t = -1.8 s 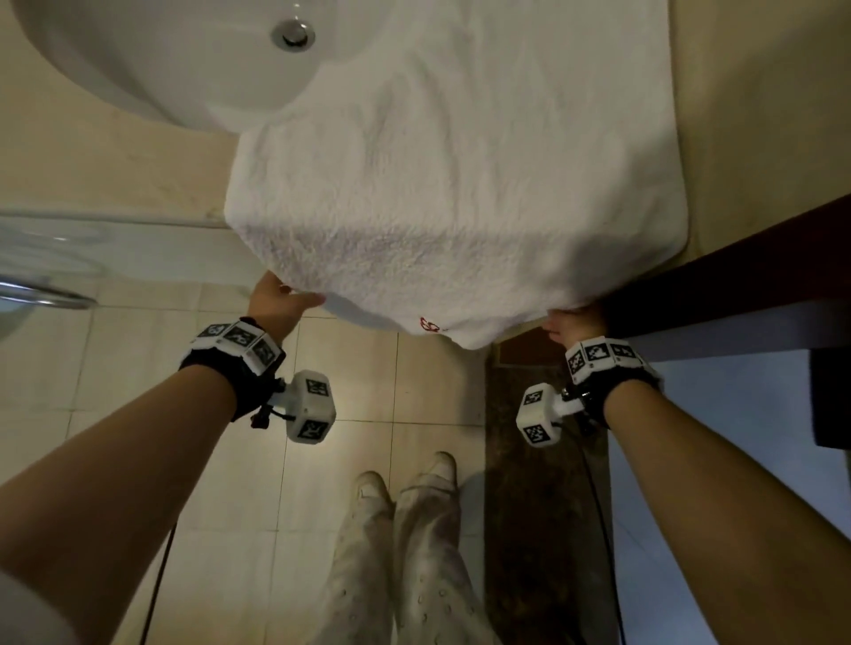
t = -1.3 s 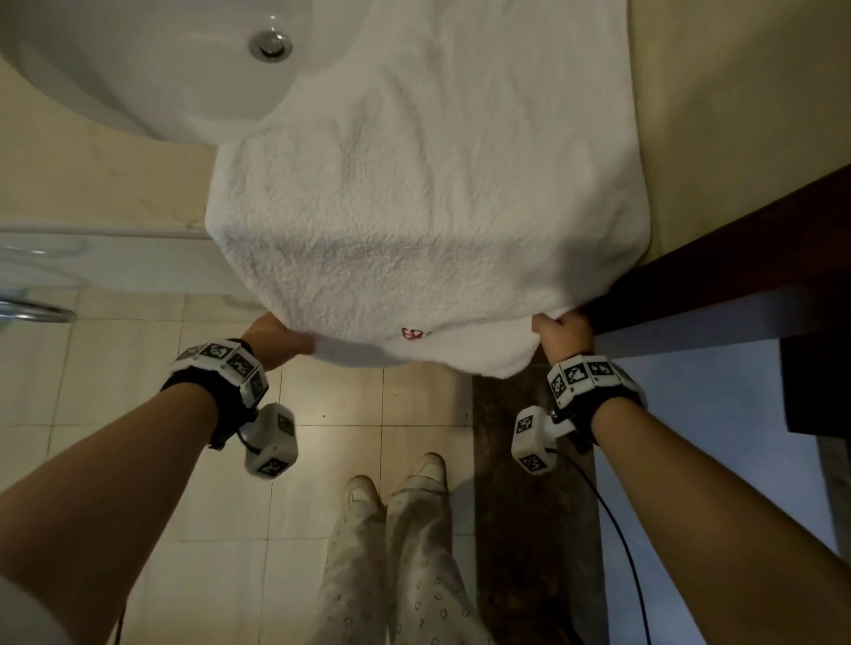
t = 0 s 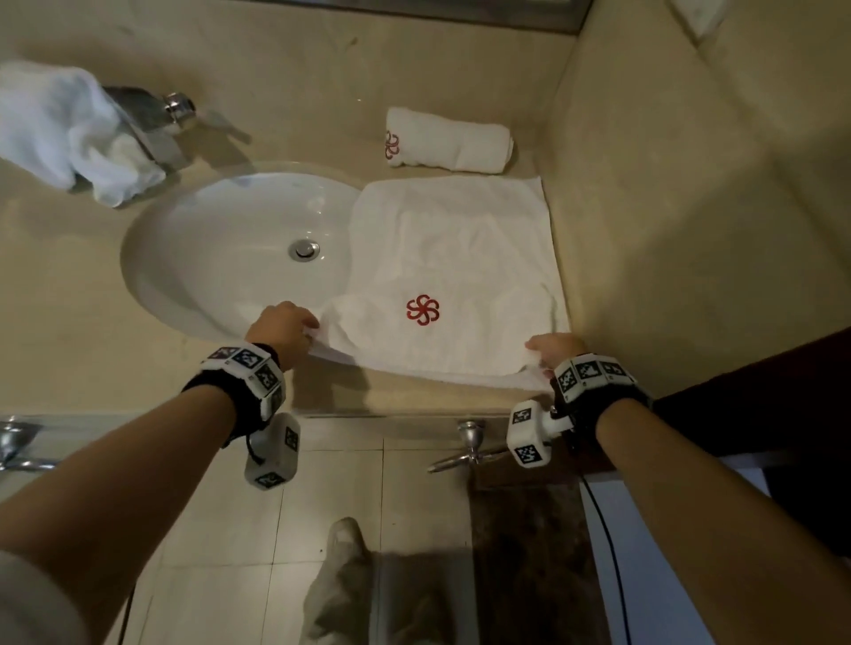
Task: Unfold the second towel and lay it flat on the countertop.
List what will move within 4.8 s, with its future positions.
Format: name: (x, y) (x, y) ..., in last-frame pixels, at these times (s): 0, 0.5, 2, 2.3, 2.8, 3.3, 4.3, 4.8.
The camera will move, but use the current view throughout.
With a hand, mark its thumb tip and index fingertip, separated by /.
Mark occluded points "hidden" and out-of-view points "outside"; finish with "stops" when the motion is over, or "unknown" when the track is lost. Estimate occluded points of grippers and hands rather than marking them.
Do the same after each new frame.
white towel with red flower logo: (449, 283) (427, 280) (436, 283) (426, 284) (428, 286) (435, 282) (438, 290) (426, 291)
left hand: (306, 337)/(314, 326) (302, 236)/(302, 236) (424, 186)/(431, 175) (402, 186)/(413, 176) (423, 200)/(424, 188) (429, 181)/(425, 182) (403, 207)/(399, 207) (323, 227)/(325, 223)
right hand: (522, 346)/(529, 355) (557, 269)/(566, 256) (502, 207)/(502, 203) (514, 205)/(513, 199) (507, 196)/(518, 195) (523, 183)/(524, 190) (526, 190)/(530, 210) (523, 197)/(532, 206)

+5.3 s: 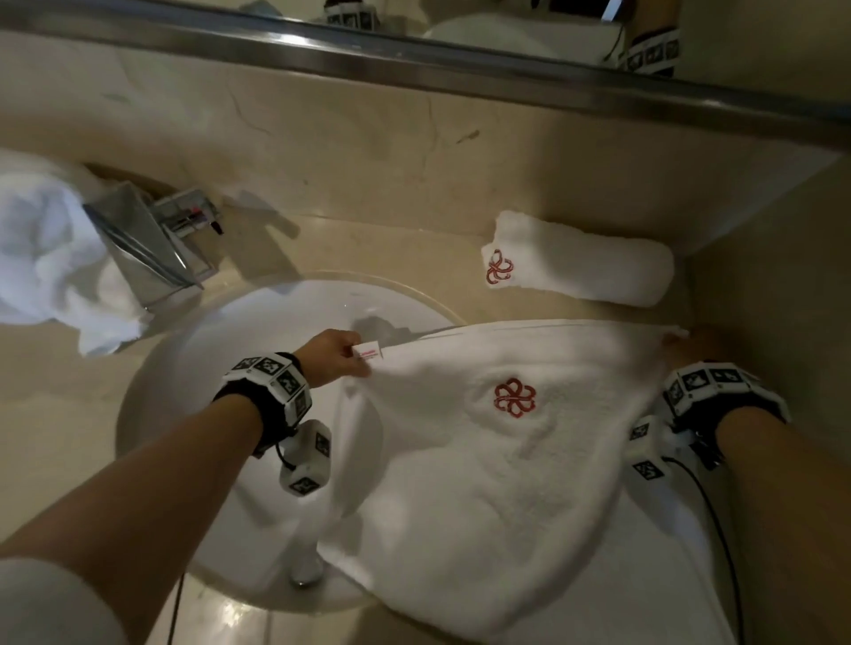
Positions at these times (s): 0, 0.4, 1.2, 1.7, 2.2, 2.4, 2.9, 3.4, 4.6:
white towel with red flower logo: (525, 479) (514, 482) (502, 493) (505, 498) (498, 501) (497, 500) (507, 496) (507, 484) (519, 467)
left hand: (375, 377)/(356, 367) (381, 362)/(373, 346) (399, 392)/(414, 371) (405, 354)/(405, 347) (401, 353)/(412, 358) (396, 351)/(407, 352) (404, 342)/(413, 358) (380, 343)/(386, 355) (270, 312)/(279, 310)
right hand: (669, 339)/(674, 342) (585, 299)/(589, 295) (446, 336)/(435, 338) (458, 341)/(457, 336) (414, 353)/(415, 361) (412, 355)/(407, 358) (404, 346)/(432, 351) (516, 313)/(522, 332) (822, 296)/(797, 296)

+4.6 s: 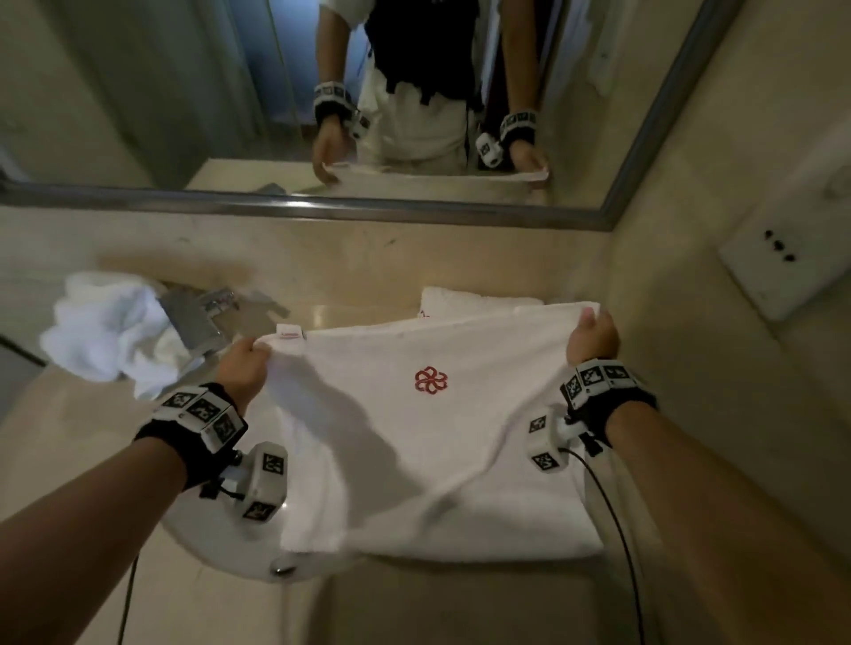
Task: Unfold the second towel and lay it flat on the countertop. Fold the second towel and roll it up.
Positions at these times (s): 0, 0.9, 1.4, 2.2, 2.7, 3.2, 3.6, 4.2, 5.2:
white towel with red flower logo: (432, 439) outside (429, 587) (461, 526) (465, 533) (473, 549) (471, 566) (475, 557) (549, 566)
left hand: (266, 341)/(273, 348) outside/(13, 333) (269, 441)/(278, 452) (339, 411)/(332, 403) (316, 531)/(310, 543) (291, 610)/(277, 596) outside/(260, 629) outside (568, 612)/(572, 631)
right hand: (594, 305)/(595, 312) outside (619, 449)/(618, 454) (570, 395)/(585, 378) (616, 595)/(640, 573) (666, 643)/(646, 611) outside/(628, 620) (548, 622)/(585, 569) (665, 612)/(630, 616)

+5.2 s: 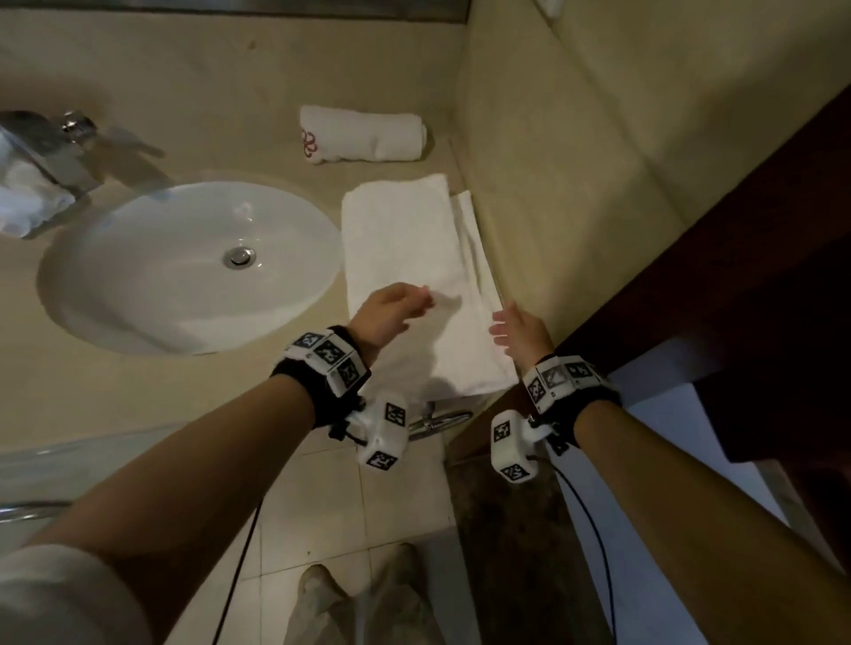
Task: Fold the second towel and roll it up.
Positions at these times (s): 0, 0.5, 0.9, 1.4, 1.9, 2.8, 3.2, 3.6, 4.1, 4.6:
white towel with red flower logo: (419, 279) (420, 292) (392, 288) (408, 301) (407, 301) (407, 307) (404, 306) (411, 295) (395, 298) (388, 281)
left hand: (428, 292)/(432, 304) (378, 346)/(365, 337) (337, 327)/(313, 315) (351, 330)/(337, 310) (338, 259)/(330, 250) (391, 208)/(383, 204) (383, 225)/(380, 215) (406, 224)/(401, 219) (357, 199)/(349, 196) (350, 178)/(348, 158)
right hand: (505, 297)/(488, 319) (465, 346)/(483, 334) (423, 324)/(432, 329) (463, 361)/(470, 356) (456, 283)/(468, 274) (465, 228)/(462, 233) (449, 221)/(452, 220) (468, 192)/(468, 192) (452, 206)/(462, 202) (430, 198)/(438, 214)

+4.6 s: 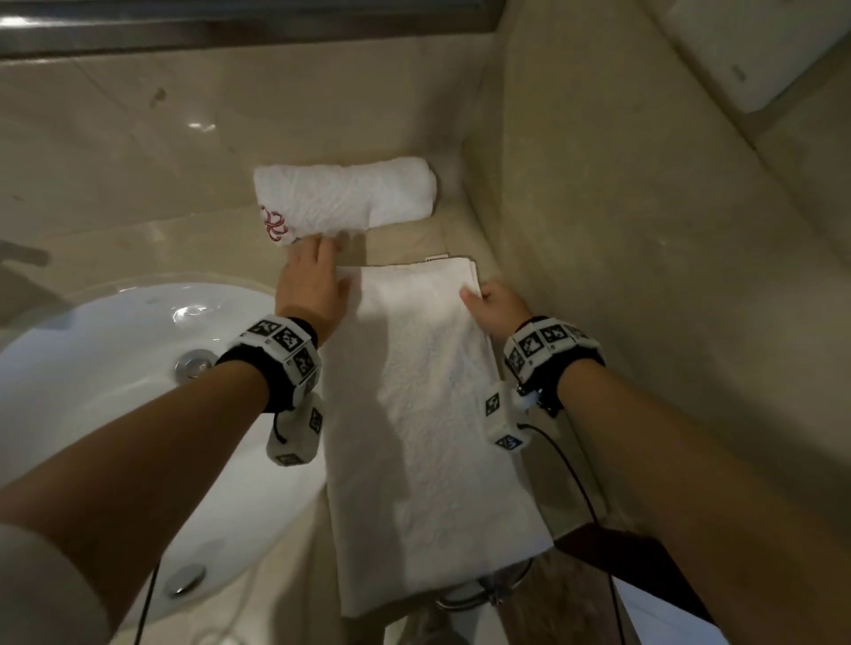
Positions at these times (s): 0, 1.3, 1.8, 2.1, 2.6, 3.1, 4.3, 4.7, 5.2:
white towel with red flower logo: (419, 419) (430, 430) (442, 448) (435, 438) (432, 437) (429, 429) (429, 428) (435, 419) (425, 426)
left hand: (345, 277)/(336, 244) (407, 467)/(382, 409) (407, 496)/(378, 437) (401, 429)/(366, 377) (390, 300)/(377, 263) (383, 306)/(368, 292) (380, 307)/(359, 284) (406, 305)/(388, 293) (336, 291)/(312, 296)
right hand: (456, 287)/(472, 311) (500, 452)/(510, 469) (520, 468)/(542, 493) (501, 409)/(505, 412) (485, 311)/(491, 322) (475, 298)/(480, 303) (473, 270)/(470, 275) (490, 253)/(484, 263) (465, 268)/(460, 269)

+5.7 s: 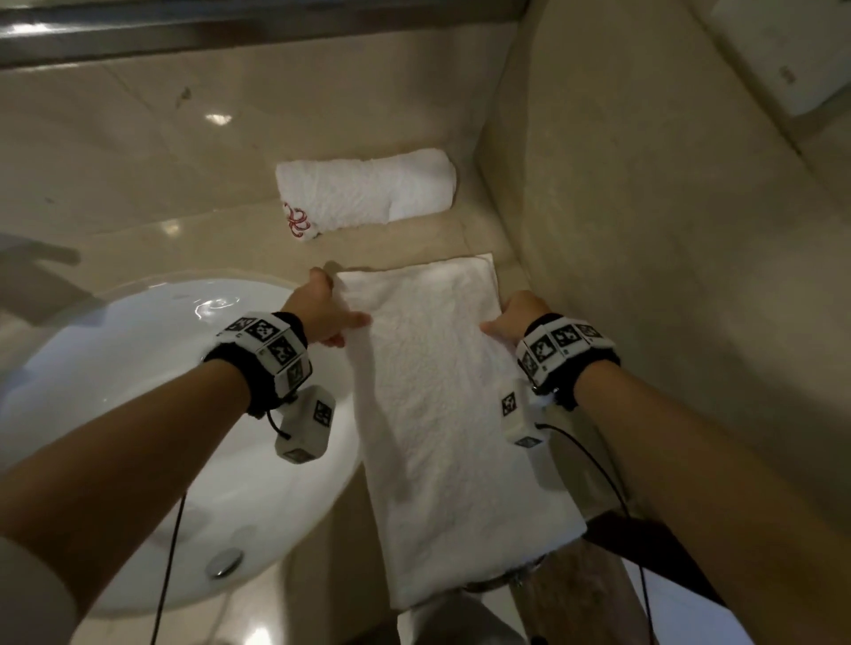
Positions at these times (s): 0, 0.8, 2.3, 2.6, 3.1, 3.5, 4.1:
white towel with red flower logo: (439, 419) (435, 359) (475, 424) (471, 418) (478, 424) (491, 435) (489, 431)
left hand: (372, 314)/(337, 286) (405, 333)/(386, 283) (419, 510)/(417, 491) (450, 528)/(421, 494) (442, 522)/(435, 483) (448, 506)/(433, 493) (458, 526)/(447, 487)
right hand: (476, 319)/(502, 316) (471, 350)/(477, 305) (527, 489)/(528, 474) (520, 500)/(510, 484) (526, 493)/(514, 475) (531, 480)/(535, 478) (522, 511)/(512, 470)

